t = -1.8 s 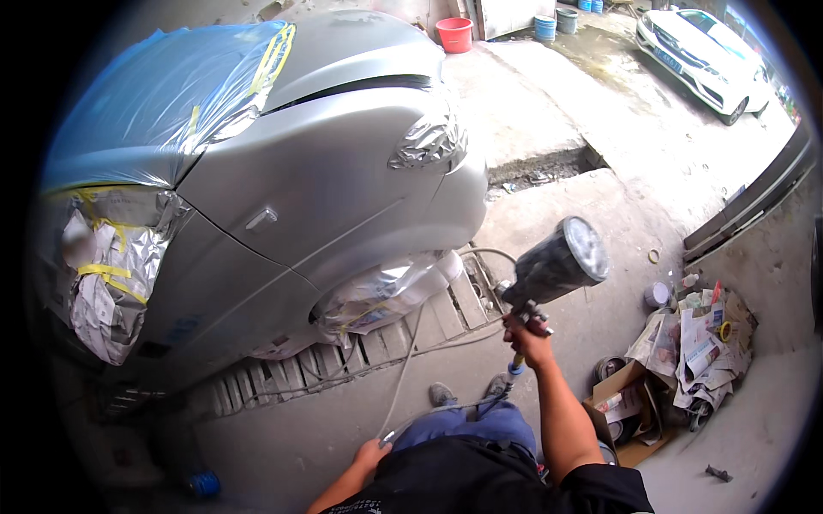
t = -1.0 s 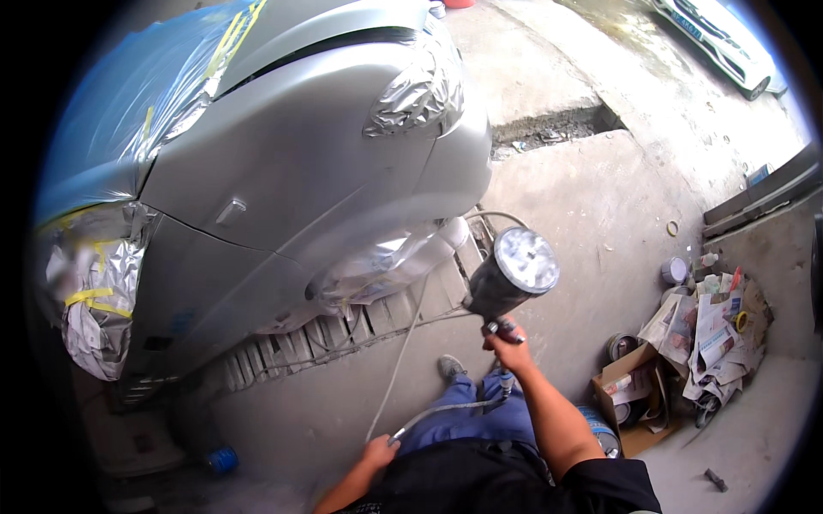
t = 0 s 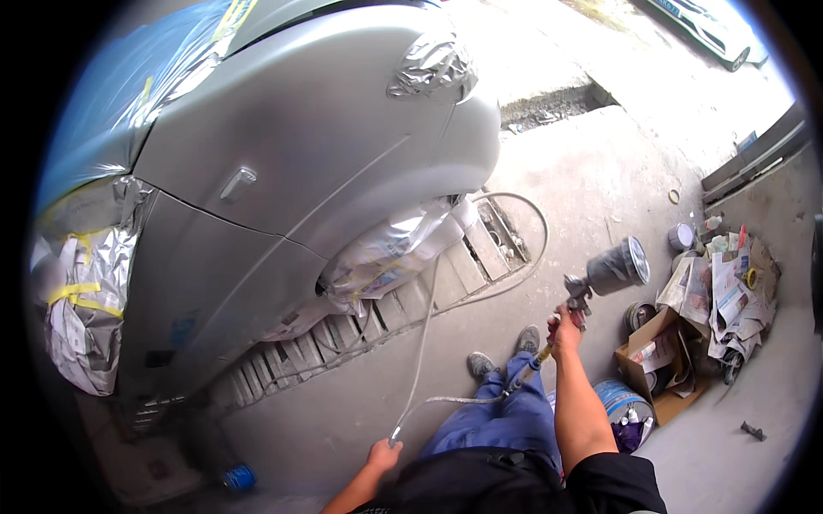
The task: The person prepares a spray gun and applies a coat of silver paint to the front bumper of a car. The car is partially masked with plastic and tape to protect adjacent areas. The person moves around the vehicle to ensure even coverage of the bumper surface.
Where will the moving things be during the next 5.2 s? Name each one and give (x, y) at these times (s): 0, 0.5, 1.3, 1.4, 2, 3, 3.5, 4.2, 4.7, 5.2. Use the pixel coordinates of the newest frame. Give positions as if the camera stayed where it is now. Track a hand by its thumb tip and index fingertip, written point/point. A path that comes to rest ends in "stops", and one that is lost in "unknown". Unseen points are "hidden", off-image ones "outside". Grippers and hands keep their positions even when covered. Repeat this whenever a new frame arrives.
spray gun with dark paint cup: (594, 283) (615, 306) (554, 275) (541, 282) (448, 295) (447, 294) (486, 292) (518, 267) (570, 254) (554, 270)
grey air hose: (395, 434) (407, 412) (411, 390) (402, 394) (403, 405) (410, 397) (410, 402) (402, 421) (420, 413) (426, 394)
left hand: (402, 443)/(394, 444) (411, 423)/(403, 421) (408, 400)/(401, 399) (402, 401)/(397, 399) (403, 421)/(395, 423) (399, 422)/(398, 424) (397, 425)/(395, 426) (400, 428)/(398, 427) (421, 420)/(412, 418) (428, 399)/(418, 399)
right hand: (563, 305)/(559, 311) (578, 328)/(579, 315) (523, 303)/(521, 299) (515, 307)/(512, 304) (427, 309)/(427, 305) (421, 303)/(420, 300) (456, 294)/(456, 288) (491, 276)/(489, 274) (542, 273)/(539, 276) (540, 295)/(536, 289)

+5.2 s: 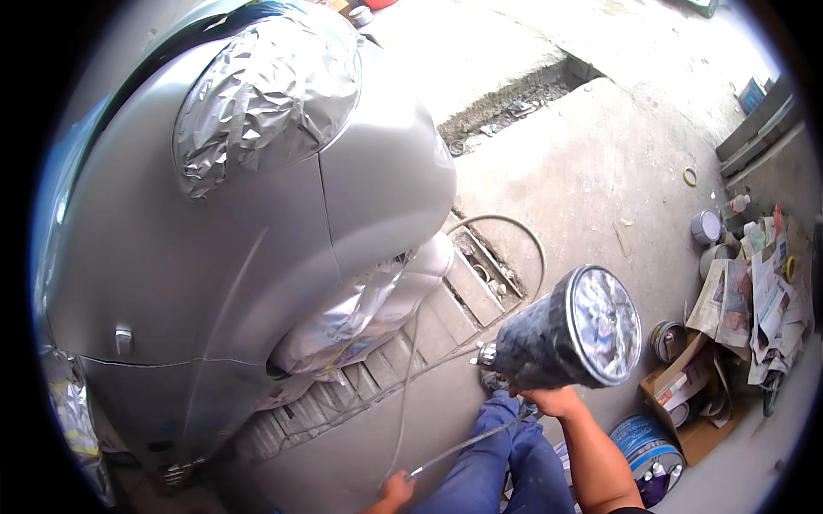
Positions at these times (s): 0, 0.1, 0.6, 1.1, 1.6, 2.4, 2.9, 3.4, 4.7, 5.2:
spray gun with dark paint cup: (540, 350) (551, 338) (640, 282) (676, 142) (613, 225) (592, 205) (547, 283) (559, 221) (581, 93) (584, 87)
grey air hose: (414, 473) (416, 468) (416, 459) (487, 465) (541, 470) (580, 438) (579, 443) (574, 439) (620, 337) (610, 294)
left hand: (416, 479)/(406, 478) (419, 473)/(409, 472) (420, 462)/(411, 464) (495, 466)/(487, 475) (549, 472)/(537, 480) (594, 438)/(580, 445) (590, 444)/(578, 450) (583, 439)/(573, 446) (629, 338)/(619, 346) (617, 294)/(609, 304)
right hand: (521, 389)/(516, 380) (520, 379)/(518, 368) (581, 334)/(576, 325) (659, 187)/(647, 192) (619, 276)/(609, 275) (583, 239)/(579, 241) (547, 309)/(545, 301) (547, 246)/(547, 255) (585, 114)/(591, 124) (593, 110)/(591, 114)

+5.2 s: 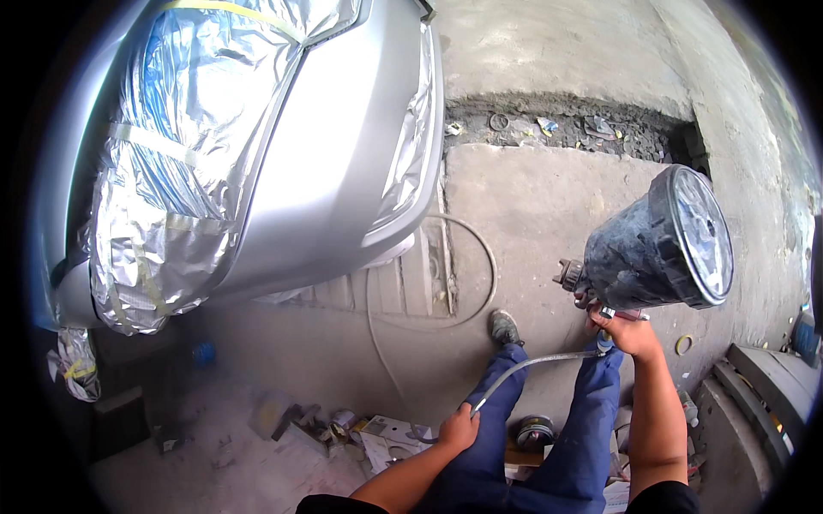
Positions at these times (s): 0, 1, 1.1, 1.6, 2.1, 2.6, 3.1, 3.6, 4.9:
spray gun with dark paint cup: (621, 270) (597, 179) (623, 130) (622, 239) (626, 15) (661, 73) (677, 218) (769, 91) outside
grey air hose: (476, 407) (556, 442) (556, 444) (531, 440) (590, 402) (595, 409) (584, 436) (562, 446) (653, 375)
left hand: (478, 414)/(468, 413) (565, 447)/(554, 453) (565, 447)/(554, 452) (540, 444)/(529, 449) (602, 403)/(590, 410) (604, 410)/(594, 421) (589, 443)/(583, 448) (570, 450)/(566, 452) (662, 373)/(654, 386)
right hand: (589, 314)/(588, 306) (585, 233)/(580, 230) (603, 171)/(595, 182) (600, 288)/(595, 275) (616, 51)/(617, 64) (667, 126)/(654, 120) (661, 282)/(645, 264) (750, 170)/(718, 147) outside/(640, 18)

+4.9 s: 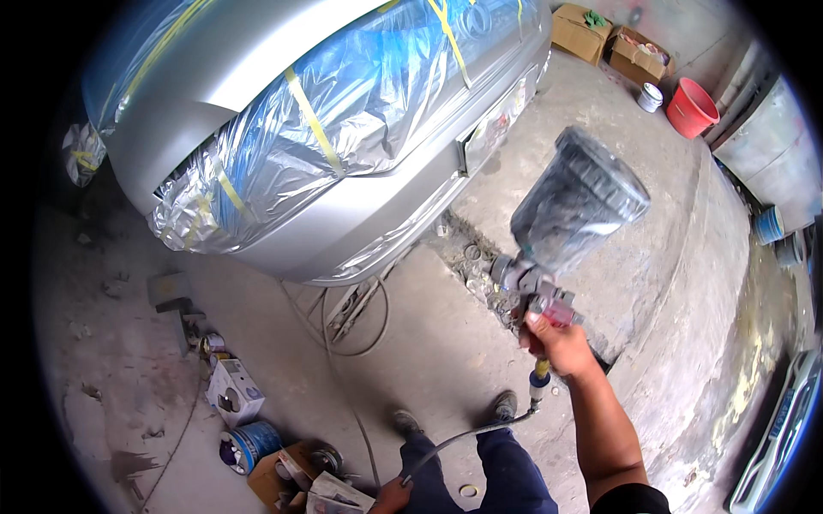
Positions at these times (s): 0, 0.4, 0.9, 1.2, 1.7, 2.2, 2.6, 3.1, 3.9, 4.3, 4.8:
spray gun with dark paint cup: (550, 248) (653, 157) (644, 80) (660, 64) (614, 247) (548, 319) (585, 260) (500, 339) (566, 298) (538, 277) (552, 291)
grey air hose: (408, 479) (431, 452) (448, 419) (447, 399) (455, 430) (451, 497) (466, 478) (460, 485) (475, 473) stops
left hand: (412, 482)/(405, 485) (438, 455)/(430, 459) (453, 424)/(442, 425) (455, 405)/(444, 412) (461, 434)/(446, 445) (455, 511)/outside (476, 477)/(468, 485) (468, 491)/(458, 496) (479, 483)/(469, 484) (480, 480)/(471, 482) (474, 482)/(466, 484)
right hand: (529, 313)/(520, 319) (627, 208)/(616, 213) (635, 118)/(635, 135) (641, 88)/(644, 105) (595, 283)/(596, 282) (522, 346)/(518, 346) (558, 284)/(554, 281) (493, 355)/(490, 347) (532, 311)/(539, 298) (492, 291)/(493, 287) (507, 299)/(513, 289)

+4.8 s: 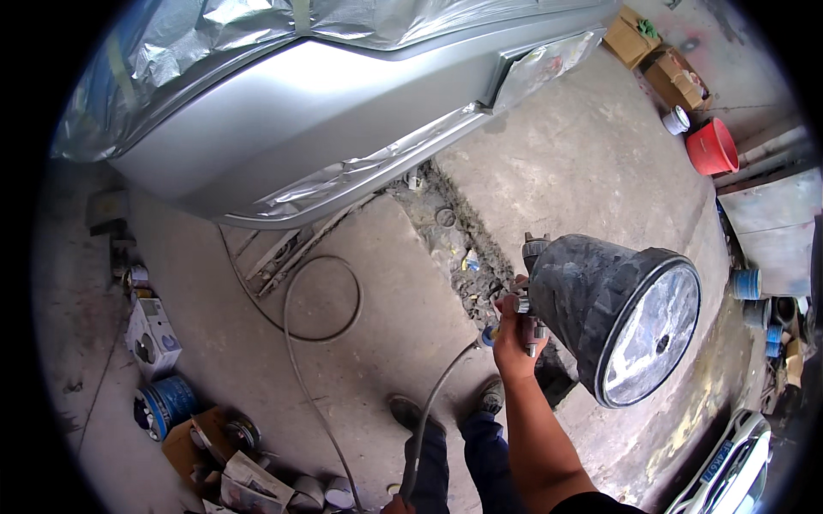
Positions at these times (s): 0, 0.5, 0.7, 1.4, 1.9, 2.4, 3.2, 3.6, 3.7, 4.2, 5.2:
spray gun with dark paint cup: (572, 306) (560, 271) (587, 234) (546, 280) (391, 301) (591, 260) (639, 191) (605, 176) (641, 159) (556, 207) (668, 180)
grey air hose: (409, 491) (406, 495) (407, 496) (389, 505) (362, 512) (391, 489) (407, 418) (438, 401) (472, 397) (479, 430) (536, 355)
left hand: (411, 504)/(401, 503) (408, 502)/(399, 502) (409, 502)/(400, 504) (393, 508)/(387, 510) outside (400, 492)/(388, 494) (424, 424)/(408, 430) (455, 409)/(441, 419) (491, 403)/(478, 414) (497, 440)/(484, 450) (551, 355)/(543, 382)
right hand: (506, 301)/(516, 288) (513, 297)/(520, 292) (542, 269)/(547, 271) (508, 304)/(505, 299) (381, 339)/(386, 334) (563, 273)/(552, 270) (616, 202)/(606, 215) (596, 196)/(595, 208) (625, 170)/(620, 181) (554, 224)/(548, 228) (671, 191)/(667, 188)

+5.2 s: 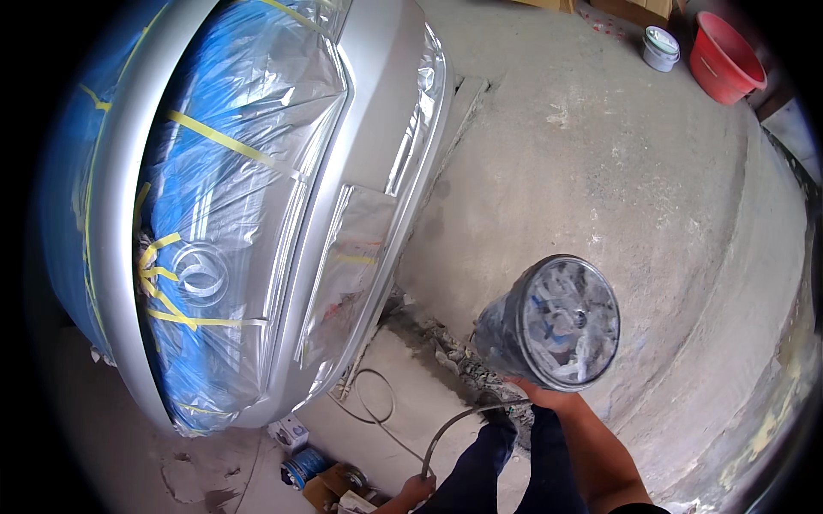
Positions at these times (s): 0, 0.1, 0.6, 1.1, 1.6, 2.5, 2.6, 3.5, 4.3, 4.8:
spray gun with dark paint cup: (534, 337) (513, 326) (662, 188) (601, 94) (563, 110) (632, 15) (627, 21) outside outside hidden
grey air hose: (424, 474) (422, 467) (445, 445) (475, 459) (545, 486) (594, 421) (593, 423) (696, 379) (707, 399) (718, 336)
left hand: (435, 476)/(432, 488) (432, 470)/(429, 481) (452, 449)/(452, 457) (487, 473)/(481, 471) (561, 483)/(556, 499) (613, 449)/(611, 459) (615, 449)/(612, 458) (717, 402)/(713, 419) (717, 395)/(712, 412) (723, 328)/(715, 340)
right hand: (513, 372)/(515, 362) (498, 392)/(495, 375) (600, 284)/(598, 272) (585, 199)/(584, 215) (584, 169)/(578, 180) (620, 63)/(627, 80) (619, 68)/(626, 84) (616, 13)/(618, 14) outside outside

